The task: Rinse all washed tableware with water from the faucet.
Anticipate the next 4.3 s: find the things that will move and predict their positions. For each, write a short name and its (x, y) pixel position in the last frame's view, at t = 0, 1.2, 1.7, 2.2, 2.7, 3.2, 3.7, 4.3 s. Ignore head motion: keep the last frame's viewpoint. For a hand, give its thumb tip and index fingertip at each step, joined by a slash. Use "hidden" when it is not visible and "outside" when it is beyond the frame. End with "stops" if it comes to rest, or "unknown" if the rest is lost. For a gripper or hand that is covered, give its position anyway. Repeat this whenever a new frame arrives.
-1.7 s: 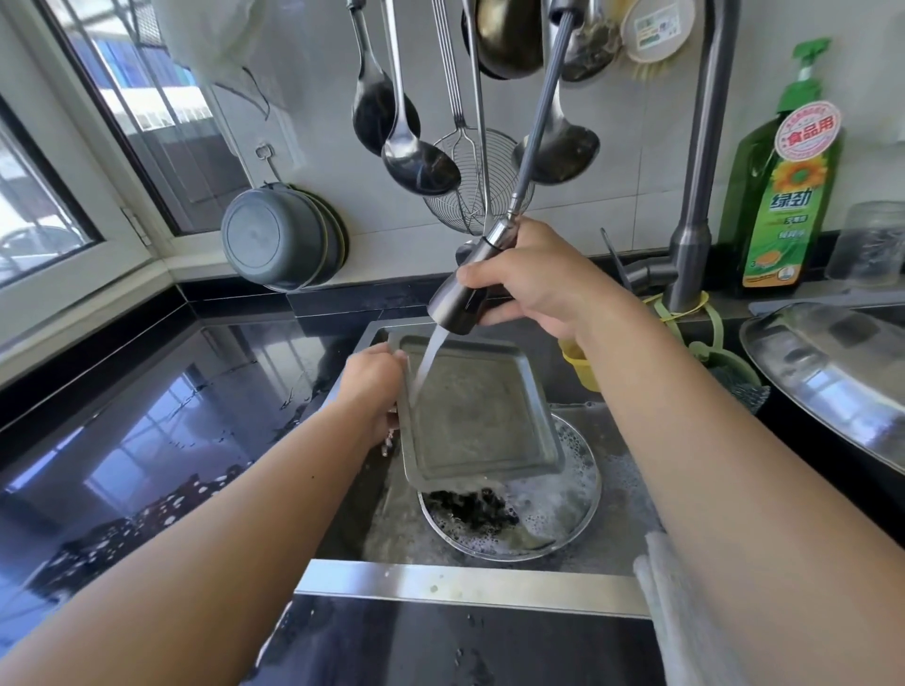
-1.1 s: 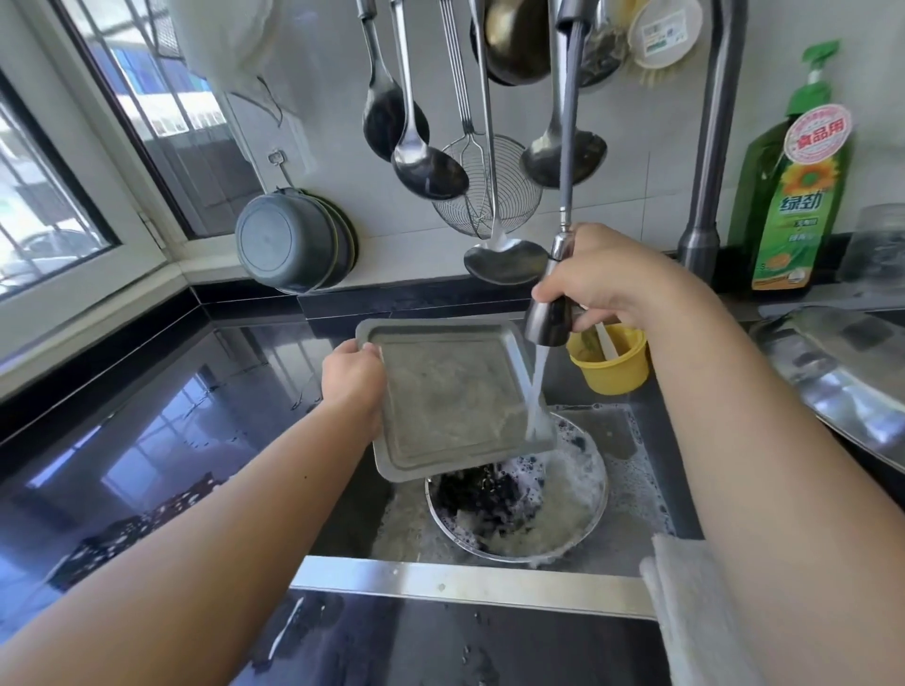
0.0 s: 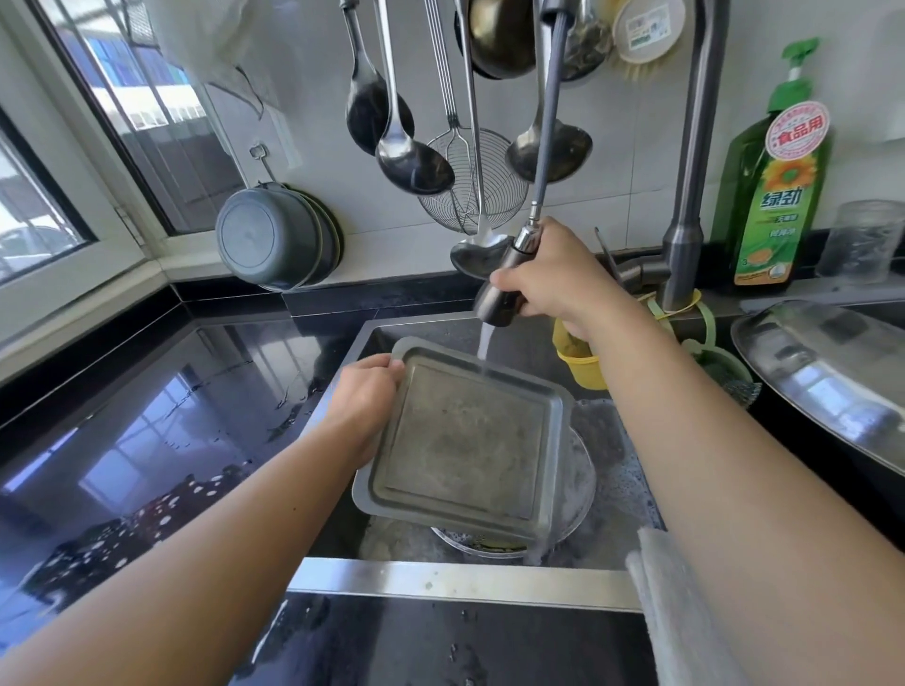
square gray metal tray: (467, 444) (468, 399) (411, 437) (409, 412) (465, 443) (472, 408) (641, 335) (902, 400)
pull-out faucet spray head: (503, 287) (501, 302) (527, 116) stops
thin metal faucet lever: (608, 257) (608, 257) (619, 214) (624, 194) (624, 242) stops
large oval steel platter: (834, 375) (834, 375) (834, 375) (903, 401) outside outside outside outside
left hand: (397, 367)/(416, 380) (403, 337)/(419, 349) (402, 342)/(400, 352) (402, 328)/(393, 342) (396, 409)/(408, 395) (425, 452)/(438, 468) (627, 405)/(656, 413) outside
right hand: (490, 278)/(511, 248) (485, 293)/(487, 272) (585, 293)/(558, 270) (607, 281)/(620, 261) (795, 322)/(787, 302) (890, 499)/outside outside outside

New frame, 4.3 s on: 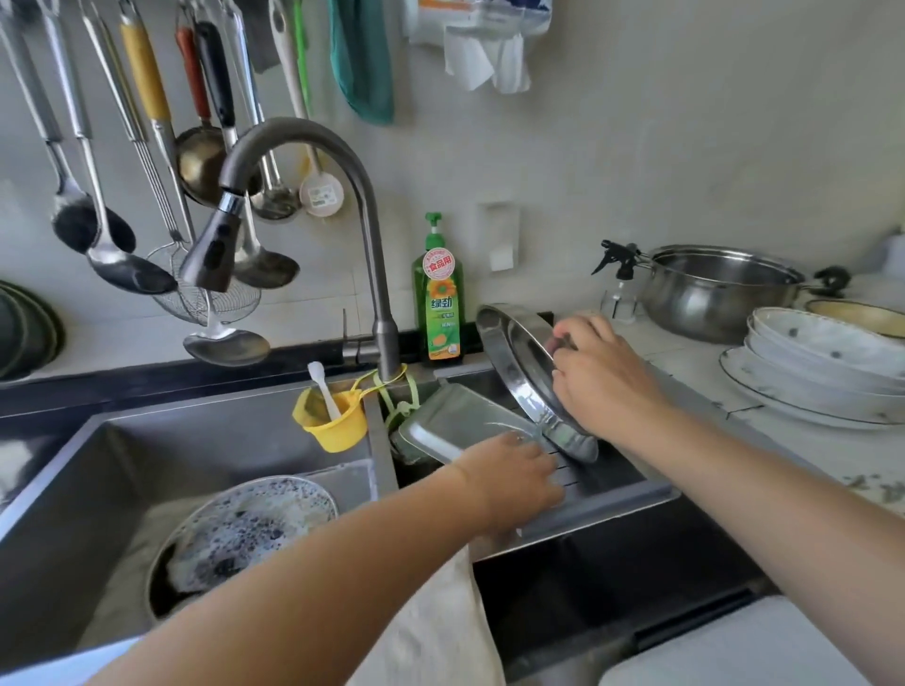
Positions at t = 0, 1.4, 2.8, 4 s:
square gray metal tray: (470, 427) (231, 447) (129, 532) (482, 434)
large oval steel platter: (534, 382) (466, 422) (458, 390) (544, 384)
left hand: (522, 504)/(551, 484) (154, 507)/(164, 499) (62, 542)/(72, 540) (451, 452)/(450, 450)
right hand: (566, 370)/(562, 366) (434, 451)/(445, 444) (350, 361)/(334, 332) (546, 337)/(542, 340)

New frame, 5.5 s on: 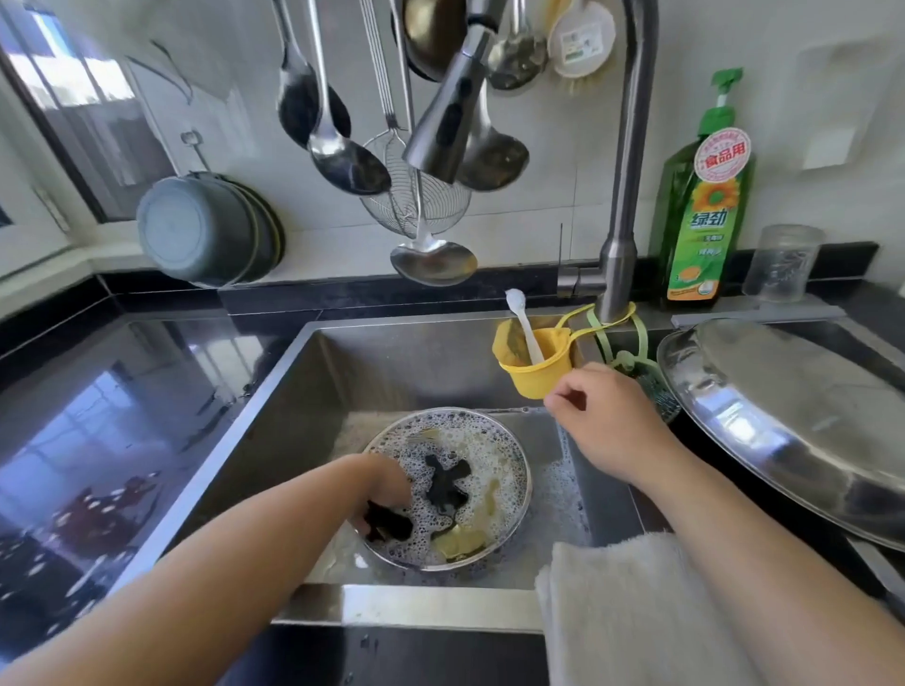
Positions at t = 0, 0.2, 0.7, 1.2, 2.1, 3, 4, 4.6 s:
pull-out faucet spray head: (448, 116) (448, 116) (448, 116) (448, 116) (438, 105) (460, 290) (460, 299) (447, 308)
black perforated disc: (421, 498) (425, 495) (446, 505) (390, 422) (402, 438) (406, 440) (440, 444) (449, 422)
left hand: (404, 503)/(395, 510) (435, 492)/(408, 494) (438, 496)/(412, 467) (348, 409)/(353, 402) (344, 436)/(373, 421) (360, 443)/(372, 421) (388, 414)/(398, 416) (387, 416)/(412, 404)
right hand: (549, 399)/(552, 414) (543, 397)/(547, 415) (540, 401)/(541, 422) (536, 361)/(536, 358) (434, 40)/(443, 45) (445, 255)/(467, 240) (448, 268)/(466, 250) (441, 278)/(448, 262)

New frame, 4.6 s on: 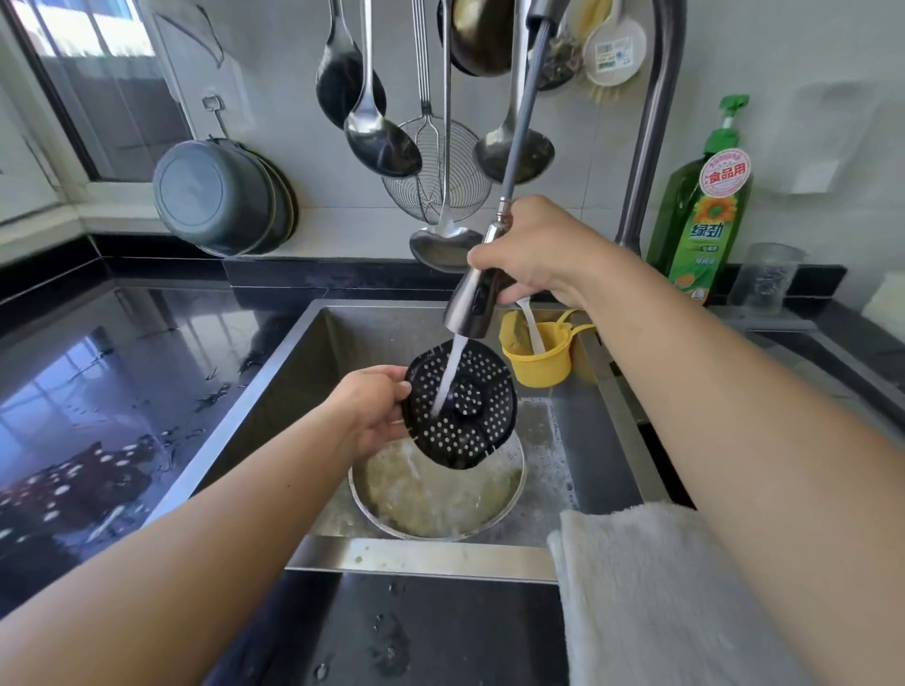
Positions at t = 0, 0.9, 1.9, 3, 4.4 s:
square gray metal tray: hidden hidden hidden (874, 448) outside
pull-out faucet spray head: (475, 290) (491, 290) (500, 105) stops
large oval steel platter: (820, 389) (820, 389) (820, 389) outside outside
black perforated disc: (460, 402) (453, 406) (413, 426) (739, 350) (850, 477)
left hand: (402, 391)/(428, 381) (424, 372)/(421, 372) (383, 403)/(402, 399) (692, 363)/(689, 349) (757, 419)/(730, 433)
right hand: (473, 261)/(482, 246) (481, 261)/(493, 247) (583, 301)/(586, 283) outside outside

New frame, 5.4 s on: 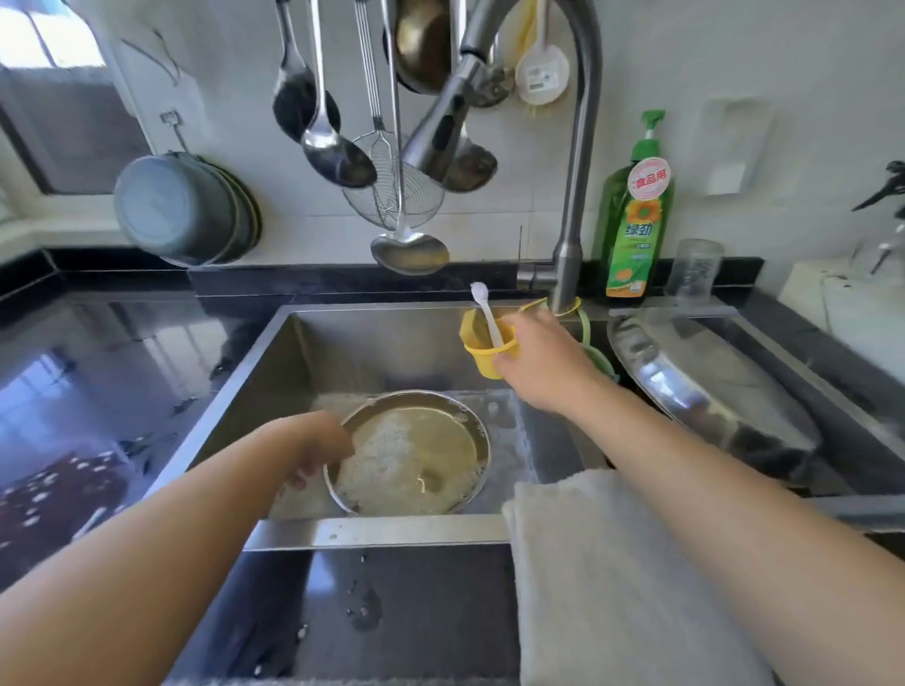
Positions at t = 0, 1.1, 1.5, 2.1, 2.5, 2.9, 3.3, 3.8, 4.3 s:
pull-out faucet spray head: (441, 124) (441, 124) (441, 124) (441, 124) (441, 120) (443, 225) (370, 278) (421, 271) (416, 293)
round shallow steel pan: (409, 455) (420, 436) (367, 377) (361, 385) (384, 410) (392, 404) (407, 414) (399, 427) (371, 414)
left hand: (338, 454)/(328, 457) (342, 413)/(349, 412) (327, 330)/(334, 320) (305, 324)/(302, 333) (299, 381)/(290, 391) (301, 405)/(288, 404) (309, 411)/(301, 407) (311, 411)/(303, 411) (292, 397)/(279, 398)
right hand: (496, 353)/(500, 323) (499, 367)/(491, 353) (497, 348)/(496, 330) (503, 293)/(504, 300) (433, 66)/(443, 78) (430, 177)/(437, 176) (363, 245)/(377, 233) (410, 240)/(429, 219) (399, 270)/(403, 248)

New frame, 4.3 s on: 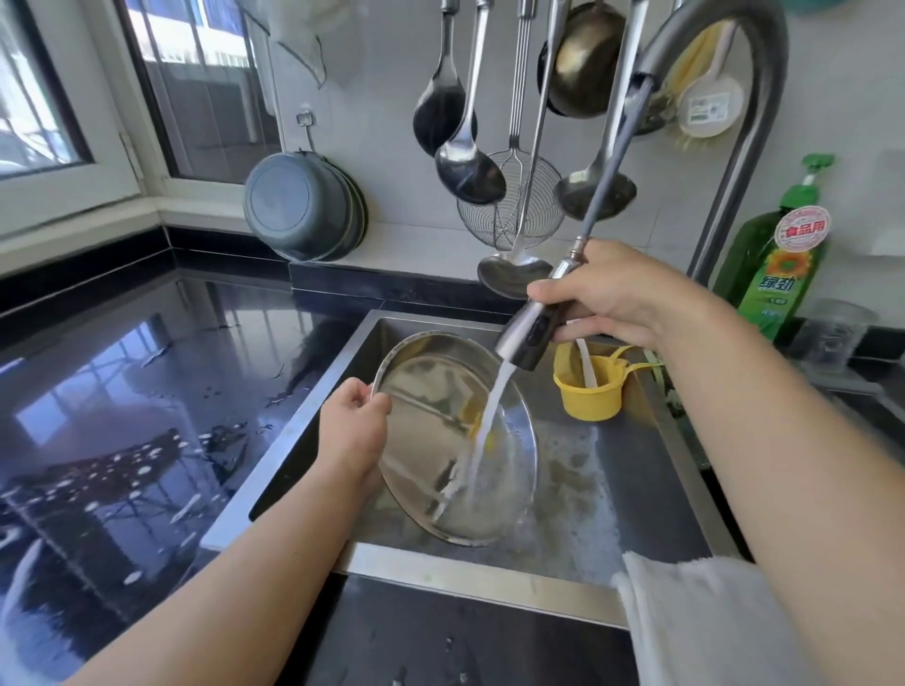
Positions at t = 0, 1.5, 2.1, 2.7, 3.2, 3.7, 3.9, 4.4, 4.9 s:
pull-out faucet spray head: (537, 322) (610, 327) (538, 312) (525, 317) (577, 339) (520, 316) (537, 317) (537, 318) (522, 324)
round shallow steel pan: (455, 437) (494, 422) (502, 437) (506, 434) (463, 417) (500, 457) (489, 450) (473, 444) (493, 413)
left hand: (384, 408)/(375, 407) (512, 366)/(496, 379) (472, 374)/(489, 382) (470, 367)/(474, 358) (383, 385)/(381, 366) (450, 399)/(467, 395) (444, 380)/(464, 373) (418, 371)/(437, 369) (422, 362)/(435, 354)
right hand: (528, 296)/(535, 273) (609, 293)/(624, 261) (544, 288)/(562, 265) (535, 287)/(553, 263) (573, 308)/(589, 287) (523, 280)/(545, 260) (541, 278)/(566, 260) (544, 282)/(568, 267) (528, 293)/(540, 269)

